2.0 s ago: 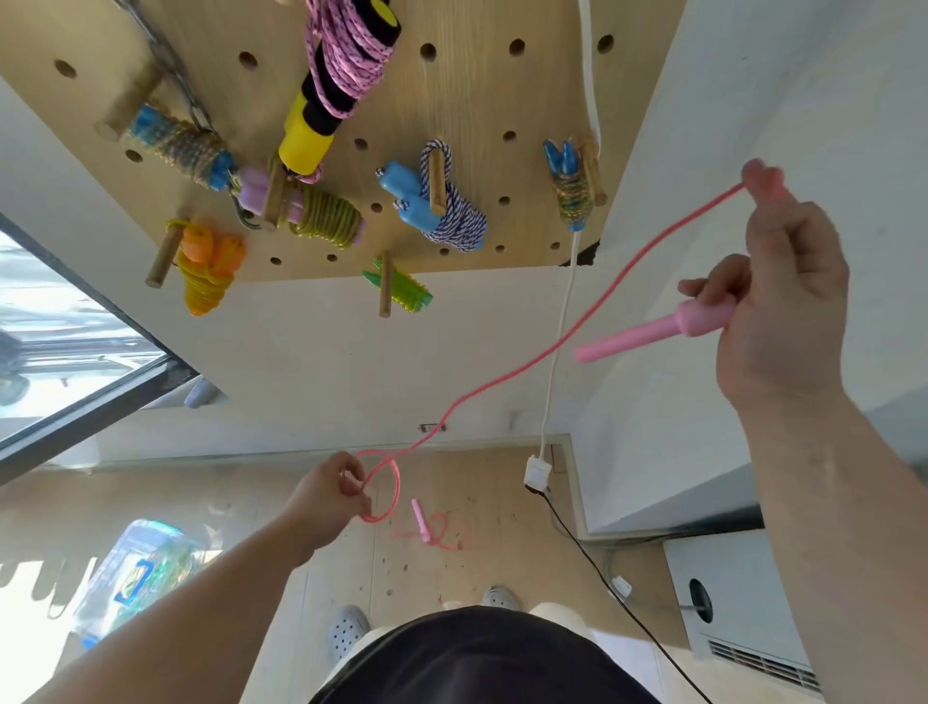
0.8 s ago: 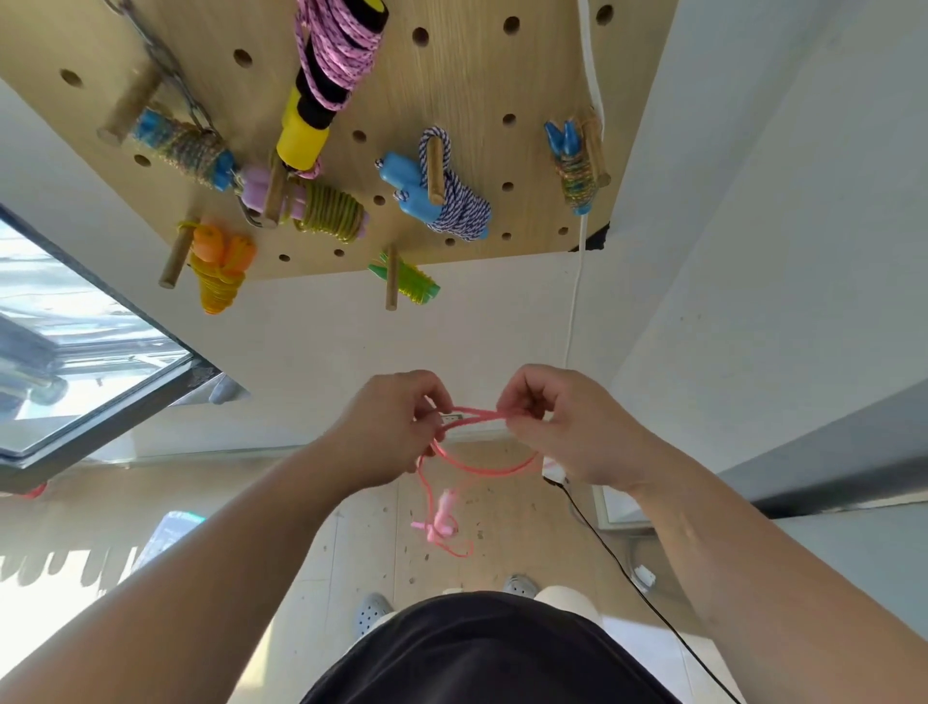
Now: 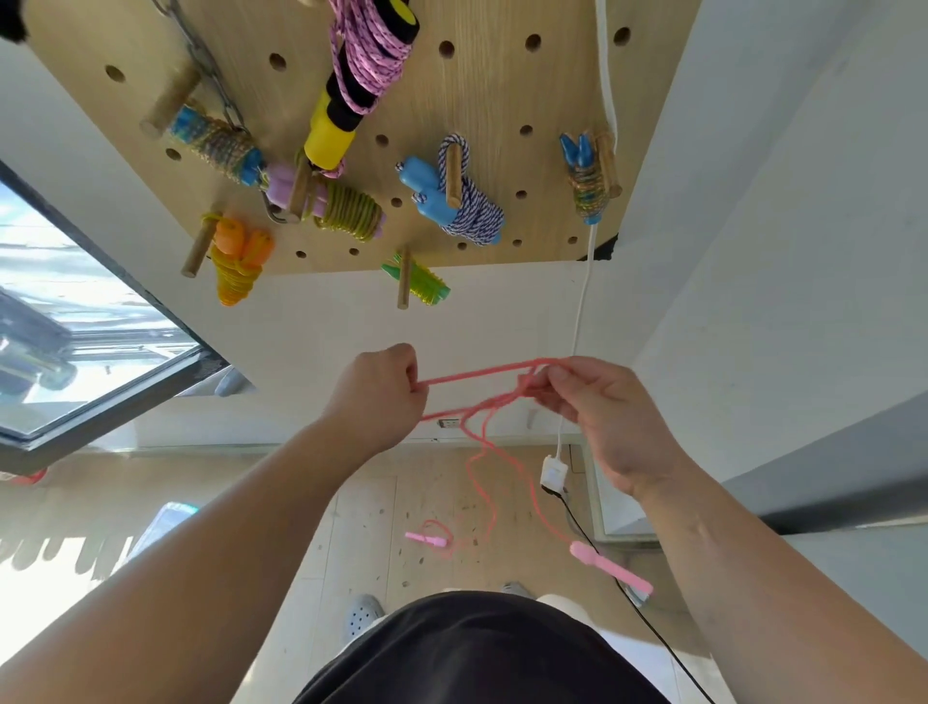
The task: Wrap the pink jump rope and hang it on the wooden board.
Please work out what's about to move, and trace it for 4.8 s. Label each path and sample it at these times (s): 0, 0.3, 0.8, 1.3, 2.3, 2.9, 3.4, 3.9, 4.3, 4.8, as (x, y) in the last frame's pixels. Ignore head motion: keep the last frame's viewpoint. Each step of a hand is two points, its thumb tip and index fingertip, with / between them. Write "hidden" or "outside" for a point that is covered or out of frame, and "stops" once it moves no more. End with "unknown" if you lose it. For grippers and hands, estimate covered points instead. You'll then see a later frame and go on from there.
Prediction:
pink jump rope: (490, 404) (505, 401) (523, 420) (518, 403) (520, 409) (450, 401) (396, 431) (377, 462) (433, 393) (415, 470)
left hand: (418, 380)/(408, 387) (393, 311)/(412, 354) (503, 428)/(482, 411) (508, 410)/(505, 419) (358, 462)/(356, 469) (352, 373)/(317, 418) (278, 473)/(261, 480) (384, 401)/(362, 421) (296, 387)/(276, 424) (318, 399)/(307, 409)
right hand: (549, 373)/(525, 385) (588, 357)/(614, 376) (565, 344)/(557, 370) (534, 395)/(510, 371) (700, 287)/(722, 345) (547, 380)/(558, 390) (585, 317)/(526, 304) (403, 297)/(368, 309) (590, 378)/(590, 392) (470, 392)/(476, 416)

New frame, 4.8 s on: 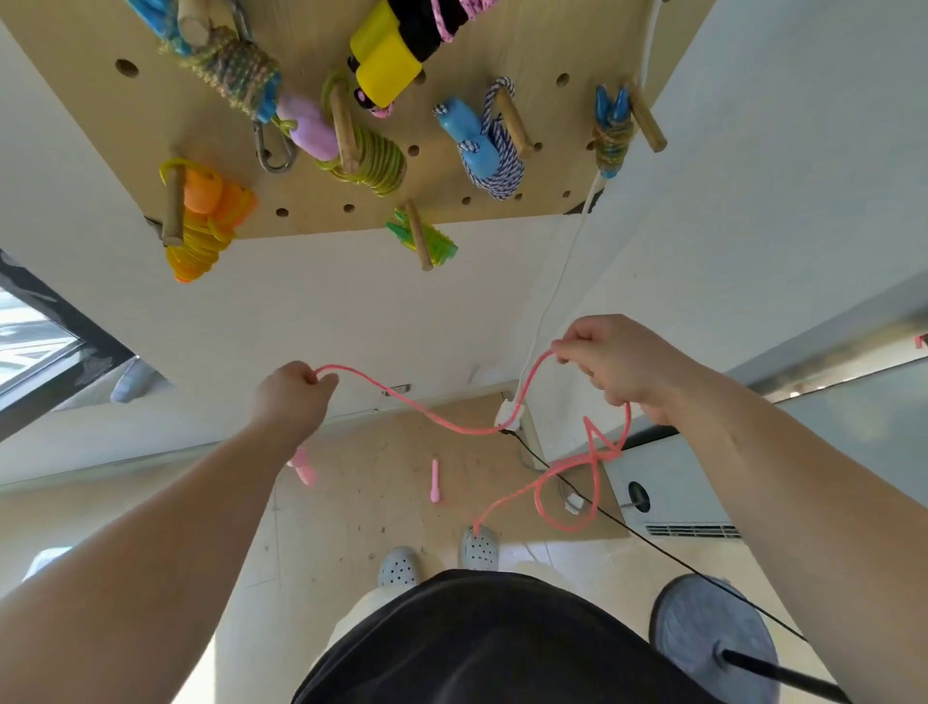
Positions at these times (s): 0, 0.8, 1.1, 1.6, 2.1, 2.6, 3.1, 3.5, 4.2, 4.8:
pink jump rope: (486, 431) (540, 407) (525, 396) (497, 359) (497, 357) (505, 345) (469, 357) (458, 388) (481, 417) (507, 405)
left hand: (330, 380)/(318, 393) (444, 400)/(453, 427) (472, 360)/(452, 354) (418, 257)/(392, 295) (453, 351)/(424, 337) (514, 355)/(502, 366) (371, 282)/(352, 290) (307, 280)/(393, 309) (453, 235)/(458, 290) (364, 306)/(353, 334)
right hand: (555, 345)/(567, 367) (579, 284)/(589, 307) (519, 418)/(531, 407) (578, 329)/(569, 344) (578, 328)/(553, 330) (516, 314)/(493, 318) (617, 378)/(590, 377) (602, 363)/(585, 369) (525, 361)/(551, 372) (599, 283)/(614, 321)

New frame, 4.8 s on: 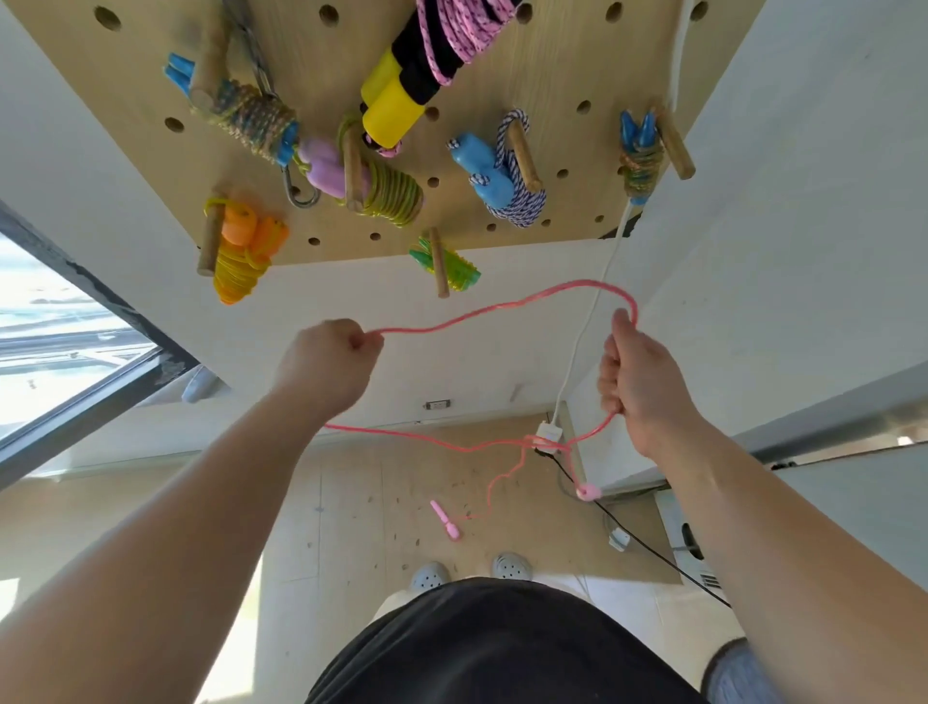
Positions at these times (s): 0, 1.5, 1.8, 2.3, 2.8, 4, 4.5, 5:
pink jump rope: (508, 441) (517, 537) (527, 531) (471, 525) (465, 532) (629, 484) (676, 448) (536, 453)
left hand: (373, 333)/(363, 359) (429, 510)/(420, 517) (454, 573)/(451, 575) (444, 535)/(453, 534) (445, 521)/(452, 520) (614, 489)/(605, 487) (671, 497)/(663, 511) (526, 486)/(504, 485)
right hand: (615, 317)/(627, 360) (636, 540)/(624, 507) (578, 558)/(593, 558) (476, 535)/(471, 516) (478, 532)/(472, 532) (639, 514)/(656, 435) (695, 527)/(668, 476) (611, 438)/(616, 457)

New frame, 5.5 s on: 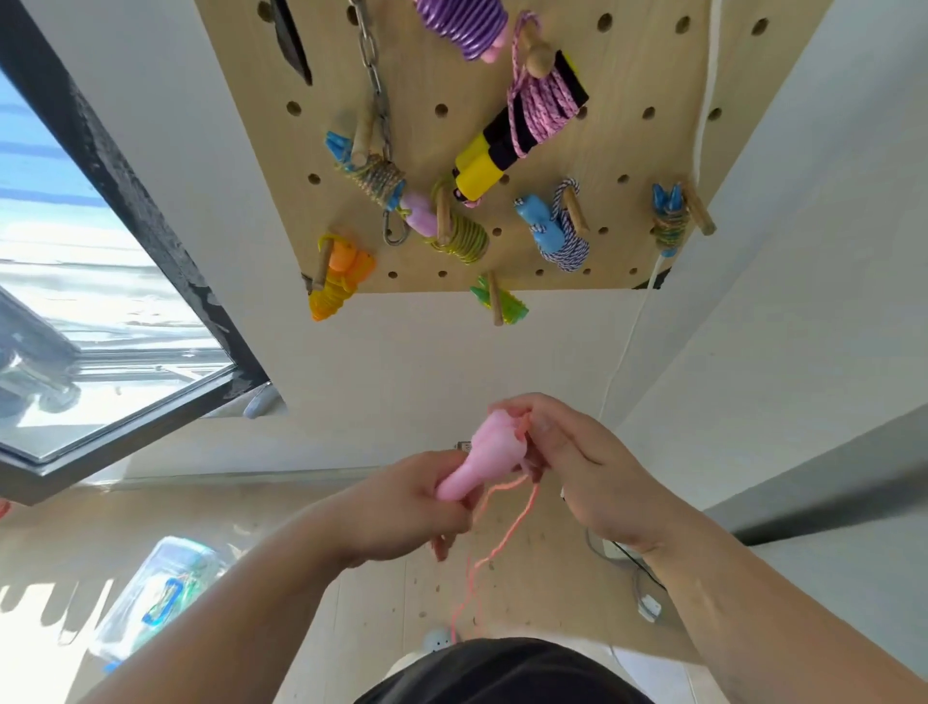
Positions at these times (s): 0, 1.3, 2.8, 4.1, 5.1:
pink jump rope: (489, 457) (454, 345) (509, 398) (525, 372) (528, 403)
left hand: (461, 522)/(460, 512) (472, 317)/(479, 329) (490, 402)/(479, 383) (518, 418)/(514, 411) (496, 436)/(497, 418)
right hand: (530, 415)/(494, 417) (504, 382)/(479, 342) (518, 381)/(509, 391) (573, 377)/(576, 391) (571, 361)/(575, 367)

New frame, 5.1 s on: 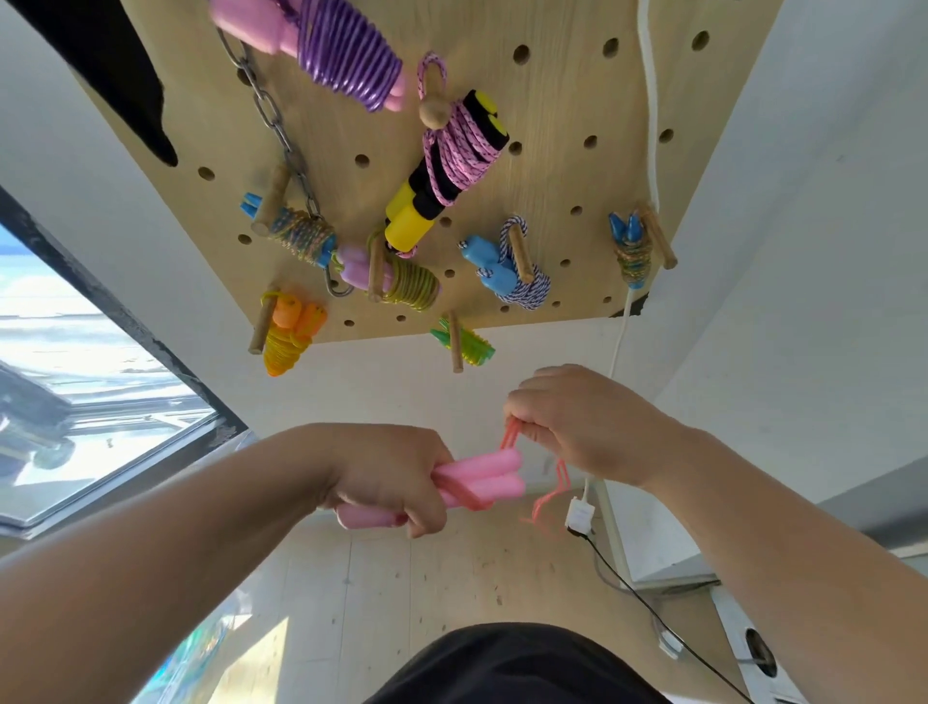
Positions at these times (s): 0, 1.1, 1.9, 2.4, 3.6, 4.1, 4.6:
pink jump rope: (461, 483) (507, 450) (457, 414) (516, 472) (473, 406) (539, 538) (480, 444)
left hand: (422, 528)/(419, 510) (490, 509)/(479, 489) (440, 461)/(428, 449) (481, 525)/(469, 498) (477, 463)/(467, 442) (494, 576)/(481, 559) (464, 476)/(456, 476)
right hand: (513, 428)/(520, 432) (537, 443)/(536, 475) (514, 432)/(498, 425) (523, 460)/(525, 494) (544, 419)/(523, 440) (538, 489)/(557, 514) (477, 436)/(476, 425)

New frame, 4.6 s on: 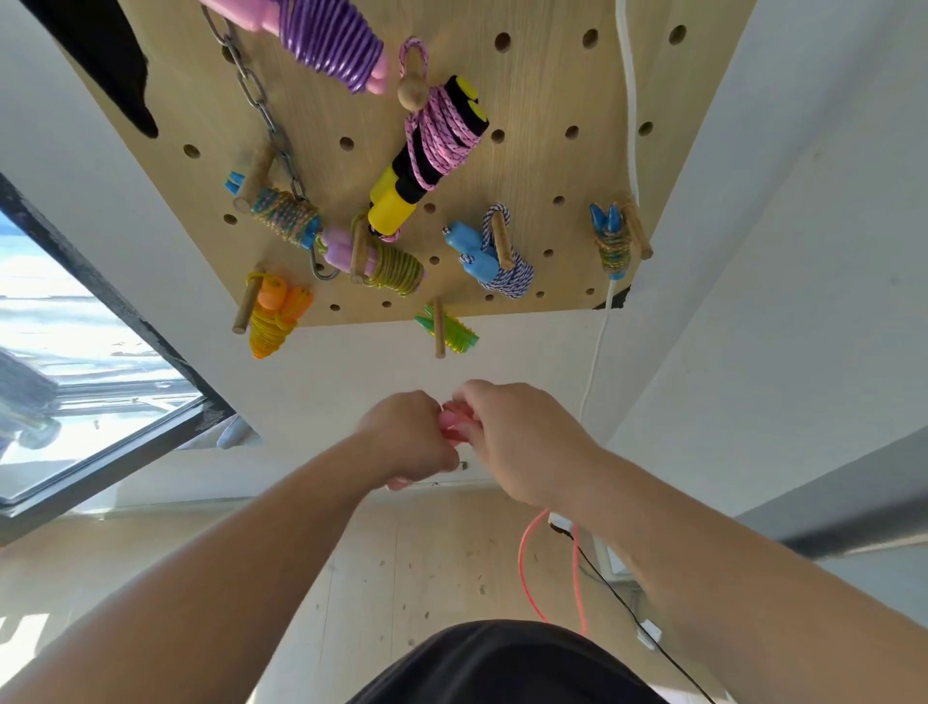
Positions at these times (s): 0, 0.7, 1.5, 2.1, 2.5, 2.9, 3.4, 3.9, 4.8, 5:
pink jump rope: (455, 424) (490, 410) (493, 360) (500, 376) (512, 369) (514, 343) (521, 351) (527, 335) (518, 345) (515, 340)
left hand: (440, 456)/(431, 456) (487, 479)/(479, 457) (470, 407)/(450, 379) (487, 428)/(520, 415) (507, 367)/(525, 390) (501, 407)/(474, 359) (485, 379)/(520, 385) (517, 398)/(479, 346) (475, 345)/(522, 390) (468, 342)/(515, 399)
right hand: (451, 415)/(451, 405) (480, 415)/(483, 413) (520, 370)/(511, 386) (517, 383)/(516, 374) (526, 354)/(525, 387) (516, 335)/(529, 384) (519, 353)/(532, 368) (516, 320)/(541, 373) (550, 364)/(506, 353) (523, 361)/(503, 354)

